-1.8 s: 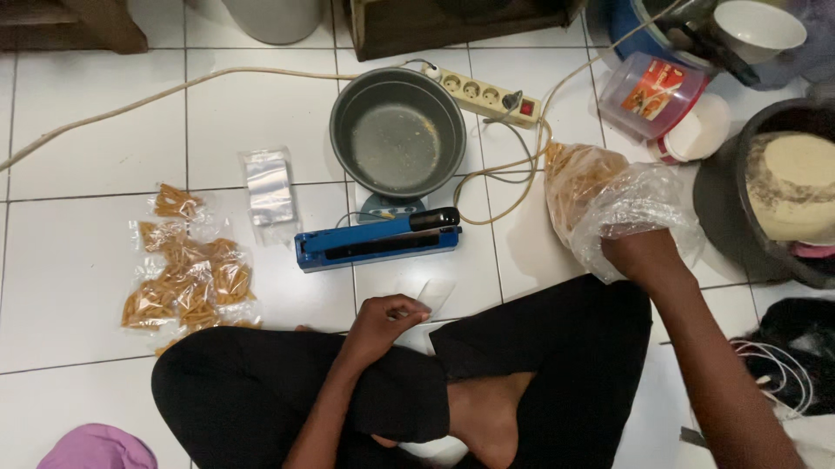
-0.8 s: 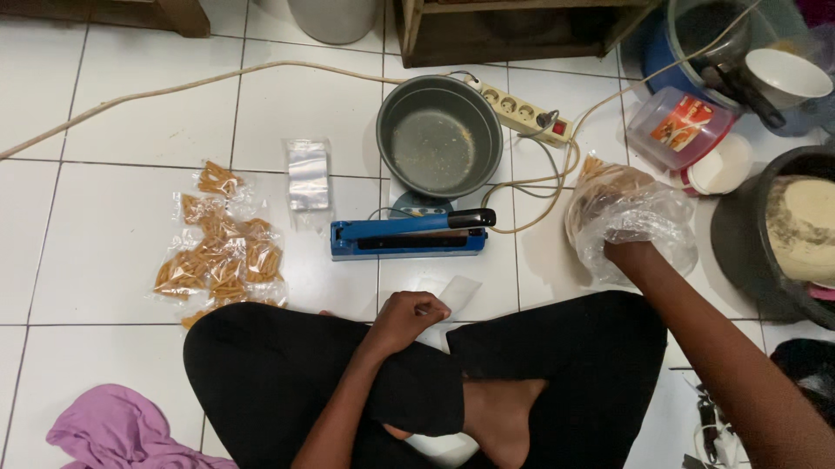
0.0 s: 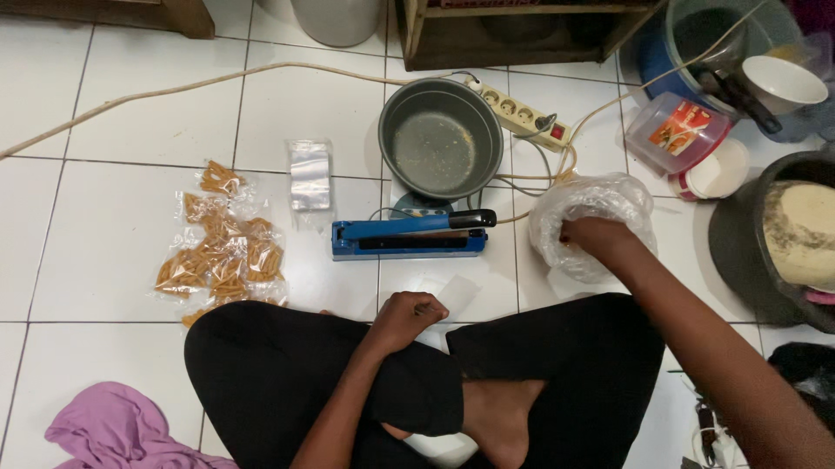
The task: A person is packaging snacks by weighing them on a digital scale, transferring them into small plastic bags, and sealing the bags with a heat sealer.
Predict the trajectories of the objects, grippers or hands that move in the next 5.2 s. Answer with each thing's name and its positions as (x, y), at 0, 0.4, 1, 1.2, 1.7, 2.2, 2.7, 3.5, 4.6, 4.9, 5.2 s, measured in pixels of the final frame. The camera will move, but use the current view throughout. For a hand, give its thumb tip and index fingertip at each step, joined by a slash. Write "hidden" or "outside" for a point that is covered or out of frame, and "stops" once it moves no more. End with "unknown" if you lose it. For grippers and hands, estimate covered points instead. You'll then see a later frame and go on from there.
small clear plastic bag: (455, 294) (451, 302) (444, 303) (446, 302) (445, 304) (434, 304) (440, 307) (438, 284) (446, 304) (451, 287) (451, 291)
large plastic bag of snack sticks: (591, 224) (597, 222) (589, 227) (589, 227) (589, 227) (589, 227) (611, 234) (625, 241) stops
handful of yellow snack sticks: hidden (574, 235) (578, 230) (577, 229) (568, 227) (431, 166) stops
left hand: (445, 312)/(446, 313) (445, 315)/(445, 316) (445, 317)/(447, 321) (445, 318)/(445, 320) (446, 319)/(444, 321) (442, 315)/(442, 316) (445, 319)/(445, 320) (446, 301)/(454, 299) (456, 308)/(461, 306) (442, 299)/(449, 295) (441, 294)/(448, 285)
right hand: (568, 224)/(573, 237) (595, 231)/(572, 232) (587, 241)/(578, 229) (599, 239)/(578, 226) (577, 232)/(570, 210) (442, 155)/(438, 135) (538, 261)/(539, 234) (453, 169)/(450, 165) (472, 292)/(470, 286) (464, 297)/(463, 291) (486, 276)/(482, 270)

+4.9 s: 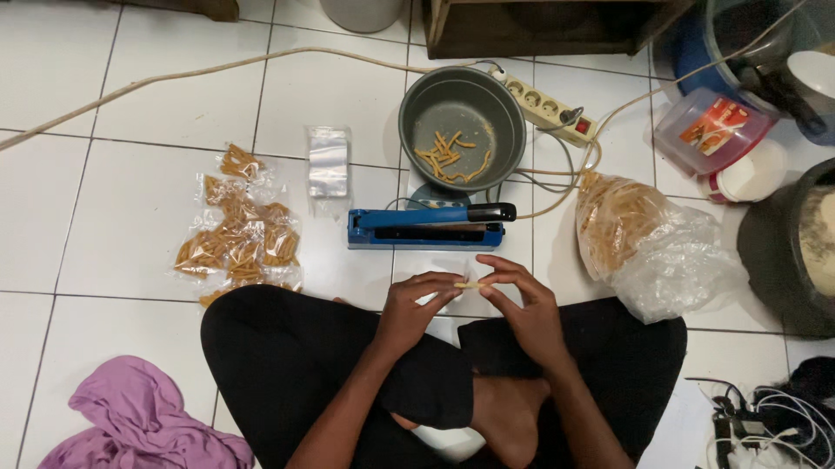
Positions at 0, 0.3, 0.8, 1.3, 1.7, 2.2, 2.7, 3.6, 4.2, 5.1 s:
small clear plastic bag: (467, 279) (467, 282) (462, 278) (459, 281) (459, 280) (454, 274) (447, 275) (445, 269) (448, 273) (442, 276)
straight yellow snack stick: (467, 284) (488, 272) (486, 262) (462, 275) (453, 281) hidden hidden hidden hidden hidden
long curved yellow snack stick: (481, 165) (481, 165) (481, 165) (481, 165) (481, 165) (481, 165) (481, 165) (468, 210) (459, 242) (441, 276)
left hand: (457, 290)/(465, 286) (457, 285)/(465, 276) (451, 285)/(458, 274) (455, 284)/(462, 278) (453, 282)/(458, 275) (458, 283)/(459, 261) (456, 282)/(457, 270) (451, 273)/(454, 266) (457, 279)/(458, 274) (461, 279)/(455, 282)
right hand: (480, 290)/(479, 283) (505, 269)/(502, 263) (505, 260)/(500, 256) (477, 281)/(467, 277) (472, 283)/(467, 273) (467, 274)/(468, 272) (466, 273)/(462, 271) (469, 171)/(473, 159) (462, 242)/(466, 234) (458, 269)/(451, 253)

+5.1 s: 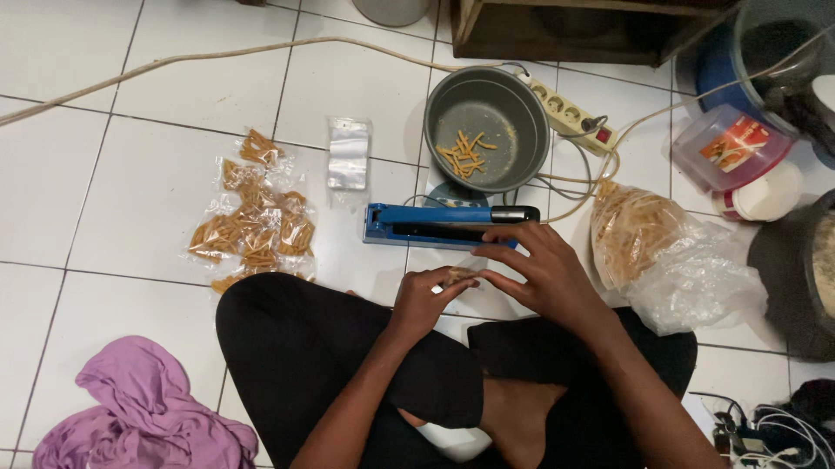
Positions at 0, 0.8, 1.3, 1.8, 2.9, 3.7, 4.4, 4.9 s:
small clear plastic bag: (463, 275) (456, 274) (453, 271) (461, 270) (451, 278) (450, 255) (455, 264) (451, 268)
left hand: (480, 280)/(474, 282) (476, 280)/(473, 277) (471, 278)/(469, 273) (473, 278)/(470, 275) (467, 278)/(469, 271) (461, 267)/(463, 261) (465, 275)/(468, 269) (467, 277)/(468, 263)
right hand: (481, 269)/(476, 253) (507, 195)/(506, 182) (481, 146)/(482, 140) (509, 233)/(501, 233) (465, 272)/(467, 266) (473, 157)/(477, 146) (489, 242)/(489, 239) (470, 279)/(471, 263)

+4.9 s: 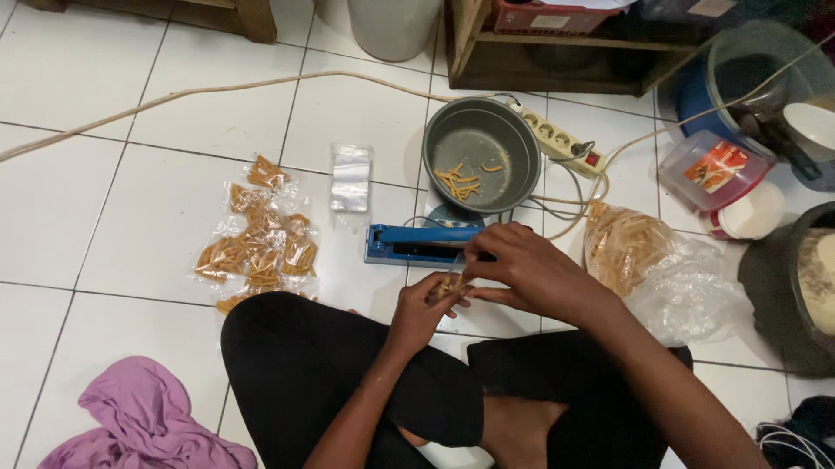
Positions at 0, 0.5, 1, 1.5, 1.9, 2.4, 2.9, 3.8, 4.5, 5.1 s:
short curved yellow snack stick: (492, 168) (492, 168) (487, 173) (490, 245) (457, 281) hidden hidden hidden hidden hidden
left hand: (466, 294)/(466, 280) (467, 291)/(467, 284) (463, 286)/(461, 280) (466, 288)/(465, 282) (468, 294)/(465, 285) (470, 294)/(462, 268) (461, 287)/(453, 270) (462, 287)/(457, 273) (463, 287)/(451, 264) (454, 281)/(449, 274)
right hand: (468, 294)/(469, 278) (488, 216)/(486, 206) (492, 177)/(498, 168) (502, 250)/(502, 240) (486, 277)/(475, 272) (466, 277)/(476, 271) (480, 183)/(478, 171) (486, 251)/(482, 248) (459, 267)/(461, 259) (476, 199)/(477, 186)

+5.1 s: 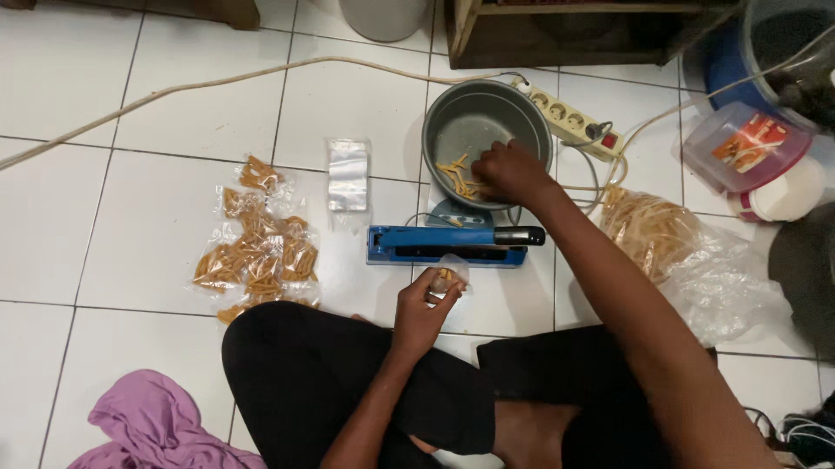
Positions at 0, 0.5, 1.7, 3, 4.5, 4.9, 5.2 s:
pinch of long yellow snack sticks: hidden hidden hidden hidden (495, 177) (466, 254) (448, 274)
right hand: (482, 192)/(483, 177) (503, 173)/(508, 165) (470, 253)/(484, 260) (456, 284)/(454, 277) (495, 208)/(498, 193) (464, 276)/(463, 264) (453, 284)/(454, 270)

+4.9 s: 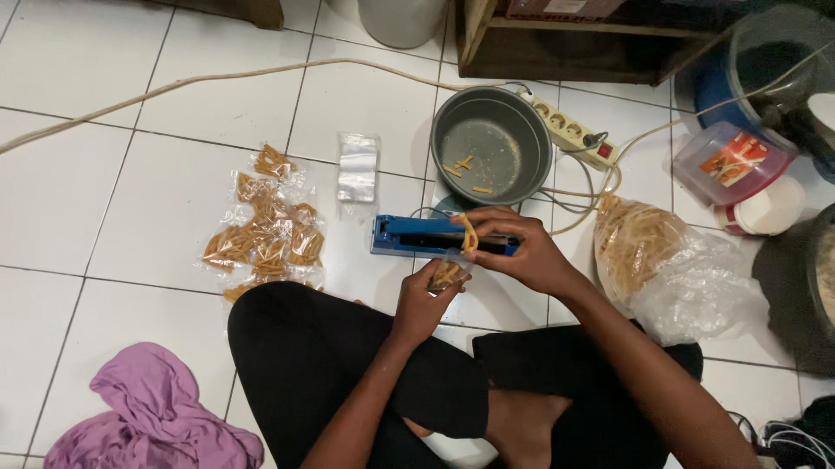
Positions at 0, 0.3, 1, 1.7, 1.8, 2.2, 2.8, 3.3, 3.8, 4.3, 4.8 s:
pinch of long yellow snack sticks: (468, 234) (451, 253) (446, 266) hidden hidden hidden hidden hidden hidden hidden hidden
left hand: (460, 280)/(458, 270) (458, 280)/(454, 267) (457, 279)/(450, 263) (464, 278)/(450, 256) (463, 276)/(448, 251) (458, 276)/(450, 258) (460, 272)/(454, 257) (473, 281)/(467, 267) (472, 282)/(468, 269) (475, 289)/(469, 274) (474, 293)/(467, 276)
right hand: (465, 255)/(465, 244) (455, 263)/(457, 249) (463, 274)/(464, 268) (459, 263)/(456, 259) (459, 265)/(455, 262) (462, 267)/(460, 263) (483, 232)/(482, 221) (465, 169)/(463, 154) (504, 176)/(506, 166) (490, 270)/(499, 261) (499, 186)/(500, 176)

